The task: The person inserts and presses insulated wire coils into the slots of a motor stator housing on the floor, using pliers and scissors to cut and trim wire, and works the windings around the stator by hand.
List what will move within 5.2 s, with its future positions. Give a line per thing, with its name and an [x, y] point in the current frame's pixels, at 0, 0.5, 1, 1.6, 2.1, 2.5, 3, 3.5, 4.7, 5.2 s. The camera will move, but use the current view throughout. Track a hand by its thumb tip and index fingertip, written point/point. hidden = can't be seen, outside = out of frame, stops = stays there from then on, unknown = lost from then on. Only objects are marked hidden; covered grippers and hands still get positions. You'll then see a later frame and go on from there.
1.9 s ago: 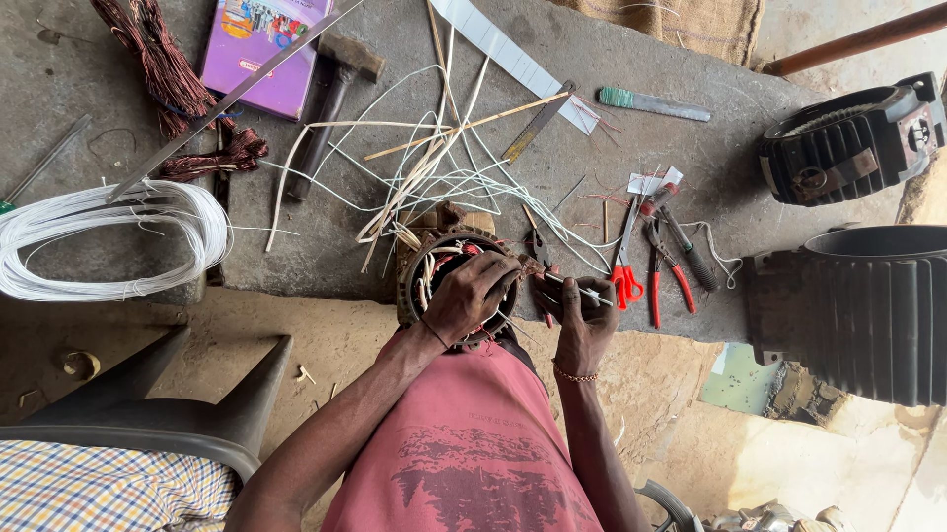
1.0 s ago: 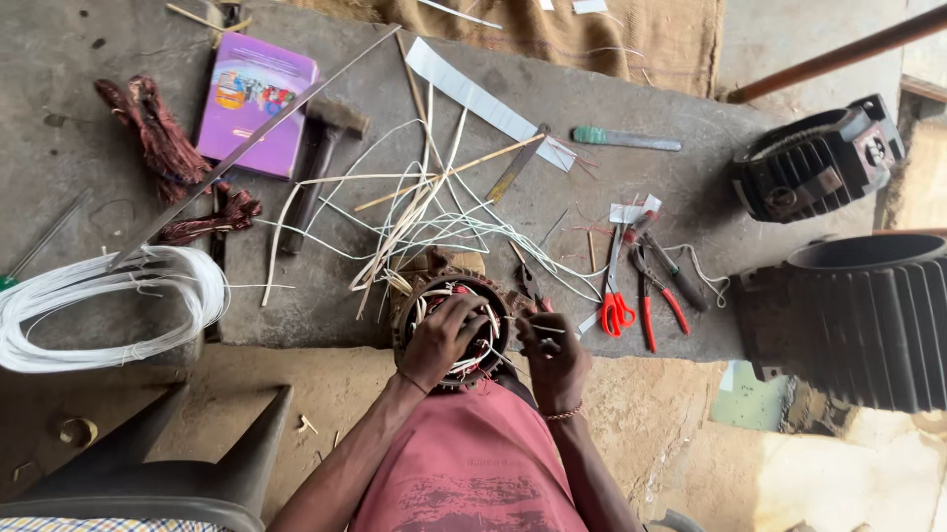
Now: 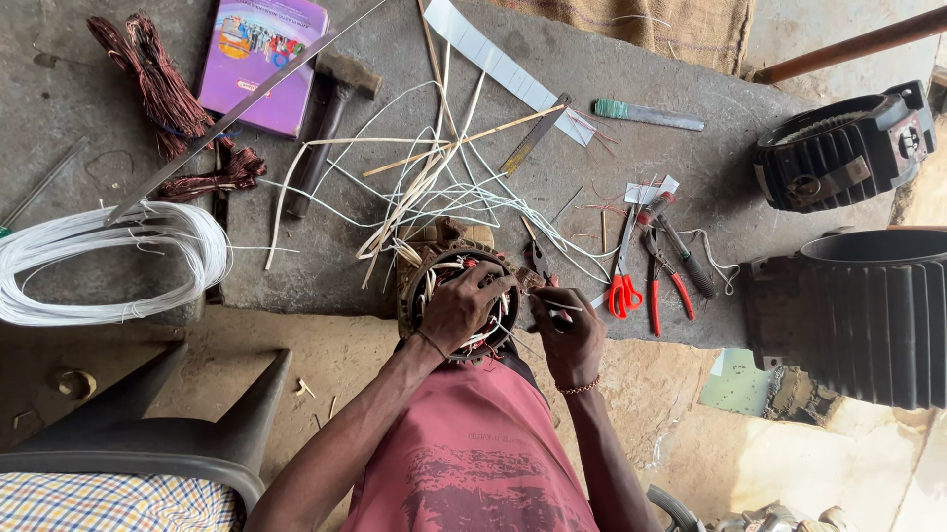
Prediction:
short white wire sleeve: [550, 303] [529, 300] [520, 290] [508, 281] [504, 278] hidden hidden hidden hidden hidden
left hand: [490, 288]/[514, 273] [496, 286]/[508, 271] [461, 302]/[468, 281] [430, 287]/[429, 263] [450, 293]/[453, 275] [494, 306]/[503, 283] [487, 303]/[497, 289] [471, 315]/[486, 303] [486, 339]/[494, 327] [490, 331]/[501, 323]
right hand: [533, 301]/[535, 296] [509, 294]/[511, 284] [503, 286]/[506, 274] [495, 276]/[496, 269] [511, 281]/[513, 255] [580, 331]/[577, 318] [569, 335]/[563, 328] [561, 210]/[562, 203] [510, 368]/[509, 319] [570, 352]/[579, 328]

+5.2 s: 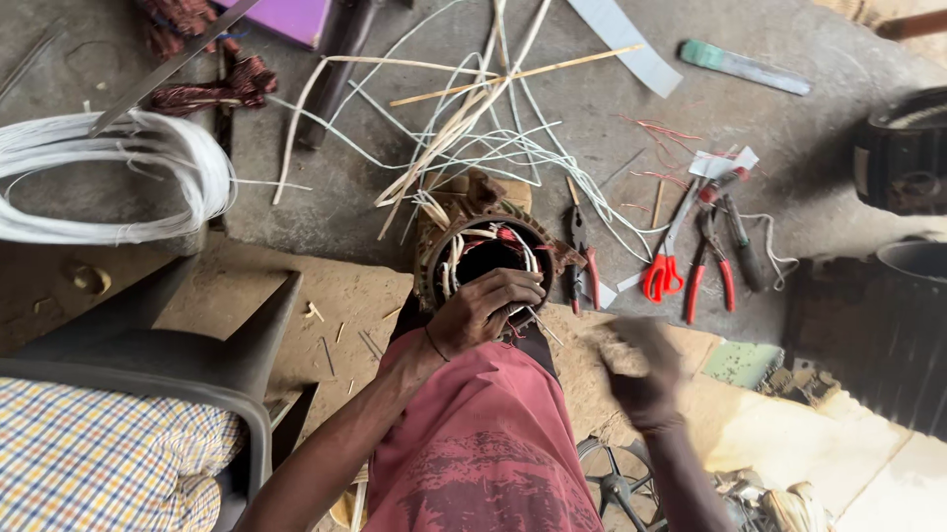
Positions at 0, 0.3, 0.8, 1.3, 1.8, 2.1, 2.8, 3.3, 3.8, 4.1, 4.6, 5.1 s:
hacksaw blade knife with yellowish end: hidden [570, 311] [567, 338] [564, 365] [556, 367] [551, 368] hidden hidden hidden hidden hidden hidden
right hand: [604, 339]/[621, 316] [535, 315]/[534, 284] [537, 323]/[543, 292] [544, 375]/[550, 338] [520, 327]/[538, 314] [531, 364]/[552, 348] [543, 312]/[536, 297] [546, 322]/[547, 299] [542, 318]/[547, 298] [556, 349]/[567, 333] [531, 327]/[551, 302] [544, 353]/[567, 339]

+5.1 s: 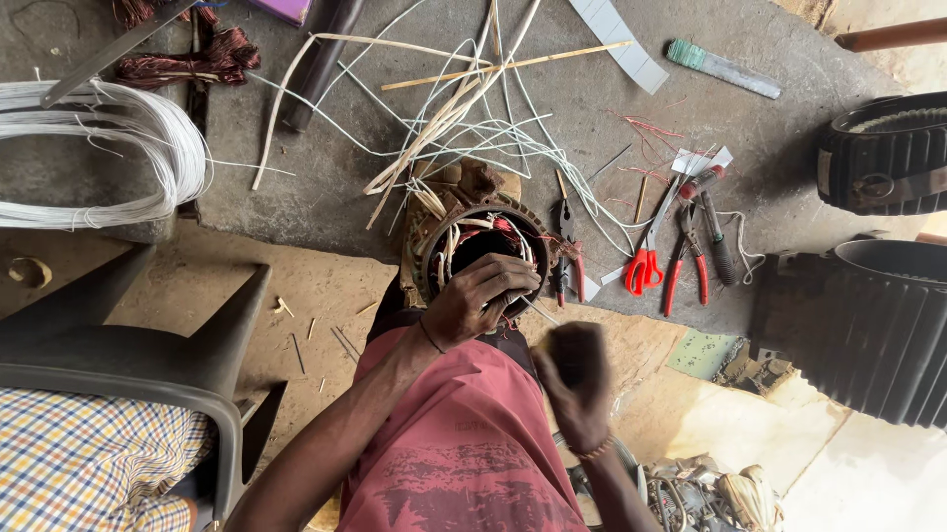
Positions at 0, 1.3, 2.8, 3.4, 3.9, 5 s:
right hand: [535, 345]/[558, 331] [514, 346]/[548, 324] [536, 354]/[557, 341] [517, 346]/[535, 331] [516, 339]/[532, 323] [505, 310]/[531, 304]

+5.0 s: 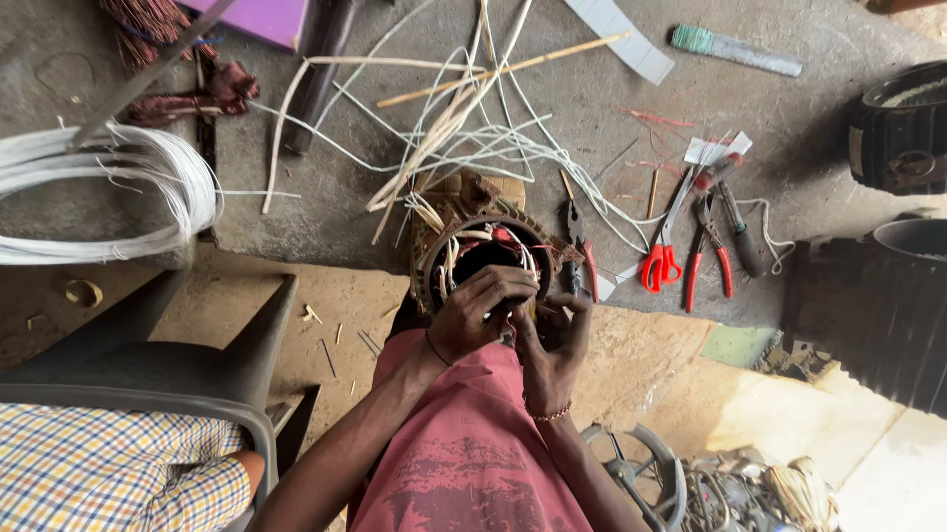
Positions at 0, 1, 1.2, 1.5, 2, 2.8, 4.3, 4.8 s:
hacksaw blade knife with yellowish end: hidden [633, 377] [619, 353] [623, 345] [592, 347] [578, 366] [594, 349] hidden
right hand: [518, 315]/[543, 308] [550, 361]/[565, 345] [531, 348]/[544, 322] [533, 335]/[540, 321] [531, 315]/[549, 293] [520, 329]/[536, 321] [523, 333]/[537, 310] [526, 311]/[553, 288]

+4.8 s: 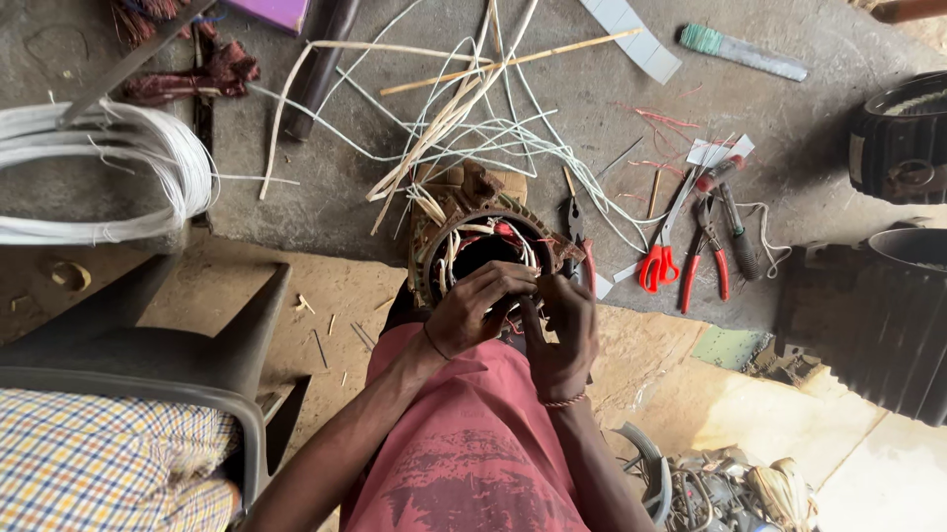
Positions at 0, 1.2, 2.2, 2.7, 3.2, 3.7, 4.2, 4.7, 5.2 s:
hacksaw blade knife with yellowish end: hidden hidden [627, 348] [588, 291] hidden hidden hidden [596, 362] [600, 354]
left hand: [515, 303]/[529, 288] [525, 306]/[528, 287] [504, 291]/[527, 281] [513, 293]/[533, 286] [511, 292]/[535, 284] [516, 293]/[536, 285] [516, 292]/[536, 283] [505, 292]/[527, 282] [499, 291]/[521, 283]
right hand: [526, 308]/[555, 285] [526, 323]/[553, 306] [547, 337]/[556, 323] [548, 314]/[540, 300] [549, 316]/[554, 304] [546, 321]/[557, 309] [540, 316]/[557, 298] [537, 359]/[548, 335] [524, 345]/[535, 324]

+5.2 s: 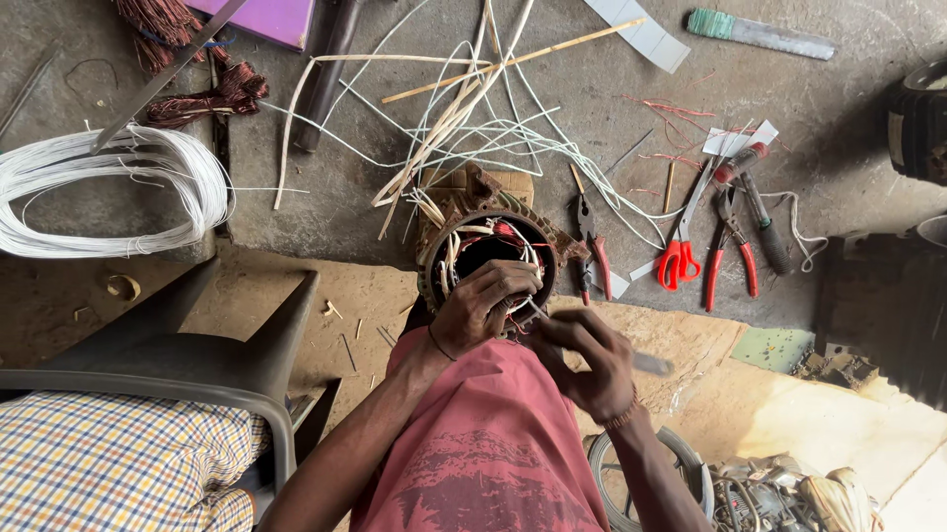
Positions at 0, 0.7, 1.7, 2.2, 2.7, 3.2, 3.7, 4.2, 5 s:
hacksaw blade knife with yellowish end: [614, 355] hidden hidden hidden hidden hidden hidden hidden [618, 326]
right hand: [536, 346]/[546, 324] [560, 339]/[587, 328] [519, 320]/[544, 300] [530, 337]/[564, 308] [610, 330]/[632, 314] [558, 309]/[557, 295] [556, 304]/[555, 291] [560, 314]/[571, 290] [542, 321]/[555, 295]

